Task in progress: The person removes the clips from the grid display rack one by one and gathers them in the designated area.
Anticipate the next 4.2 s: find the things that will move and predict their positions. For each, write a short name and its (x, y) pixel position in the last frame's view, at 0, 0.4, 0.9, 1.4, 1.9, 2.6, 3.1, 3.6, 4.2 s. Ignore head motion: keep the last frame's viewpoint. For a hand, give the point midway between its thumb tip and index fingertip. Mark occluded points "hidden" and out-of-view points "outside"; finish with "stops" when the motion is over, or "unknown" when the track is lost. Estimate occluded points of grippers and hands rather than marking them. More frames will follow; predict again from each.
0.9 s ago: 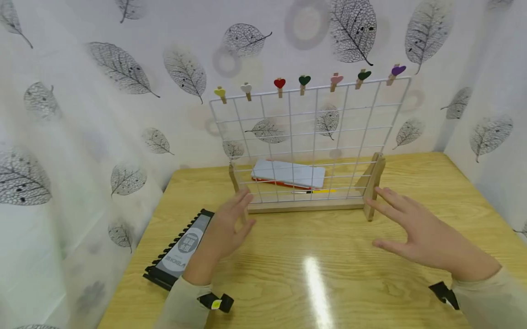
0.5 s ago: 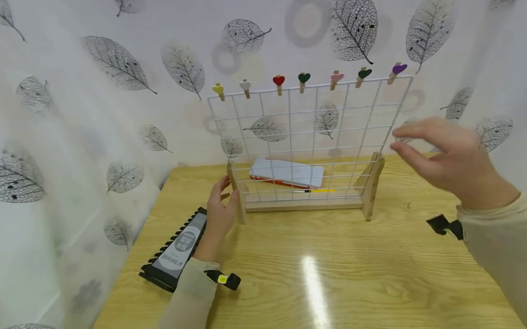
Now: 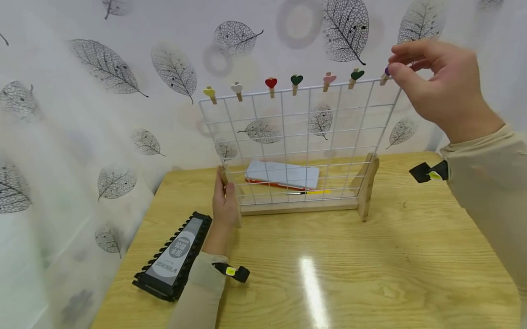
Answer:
purple heart clothespin: (386, 75) (386, 75) (386, 74) (386, 74) (387, 74) (389, 71) (391, 66) (386, 79) (376, 93)
right hand: (392, 57) (388, 66) (387, 68) (388, 68) (390, 66) (392, 63) (396, 57) (392, 69) (379, 88)

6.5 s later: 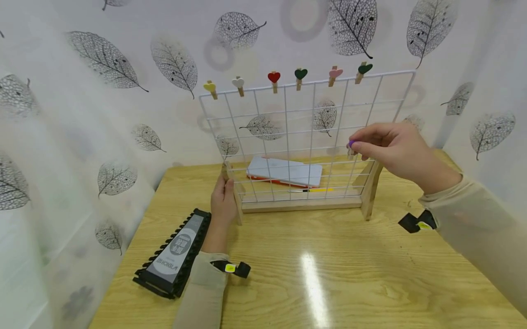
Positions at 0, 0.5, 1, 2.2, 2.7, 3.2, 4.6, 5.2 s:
purple heart clothespin: (351, 149) (342, 168) (342, 181) (338, 220) (339, 226) stops
right hand: (352, 144) (343, 163) (342, 177) (335, 216) (336, 223) (336, 225) (349, 167) (377, 99)

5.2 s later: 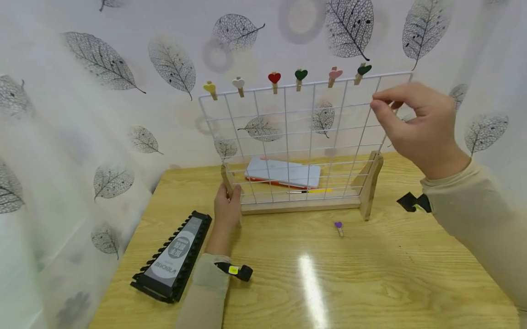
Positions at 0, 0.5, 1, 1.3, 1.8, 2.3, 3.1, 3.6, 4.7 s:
dark green heart clothespin: (361, 73) (361, 73) (360, 75) (360, 75) (361, 74) (361, 74) (362, 72) (351, 99) (335, 156)
right hand: (376, 100) (372, 57) (361, 61) (362, 65) (363, 66) (362, 66) (365, 66) (353, 92) (338, 152)

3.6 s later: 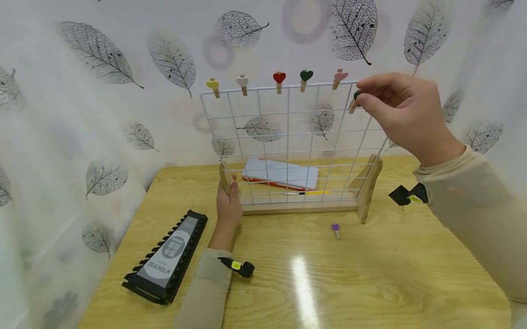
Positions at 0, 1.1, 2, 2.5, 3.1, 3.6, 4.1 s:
dark green heart clothespin: (355, 101) (337, 159) (325, 200) (322, 217) (320, 231) stops
right hand: (359, 94) (340, 155) (325, 199) (321, 216) (320, 229) (319, 229) (317, 225)

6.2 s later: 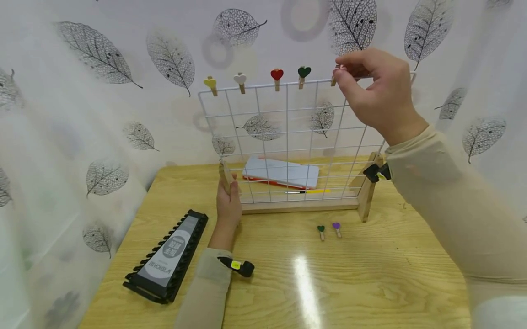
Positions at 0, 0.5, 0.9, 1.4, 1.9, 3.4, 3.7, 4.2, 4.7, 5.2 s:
pink heart clothespin: (336, 75) (336, 76) (336, 76) (336, 76) (336, 74) (334, 100) (334, 113) (328, 141) (320, 177) (309, 208)
right hand: (338, 66) (338, 67) (338, 68) (339, 67) (340, 65) (338, 94) (334, 111) (329, 140) (321, 174) (307, 208)

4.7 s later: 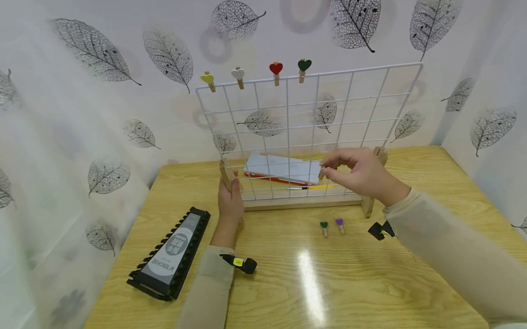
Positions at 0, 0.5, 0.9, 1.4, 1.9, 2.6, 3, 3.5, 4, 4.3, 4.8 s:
pink heart clothespin: (322, 174) (311, 205) (308, 222) (309, 225) stops
right hand: (323, 171) (309, 205) (306, 220) (308, 224) (309, 225) (305, 198) (312, 170) (321, 129) (312, 75) (302, 61) (302, 67)

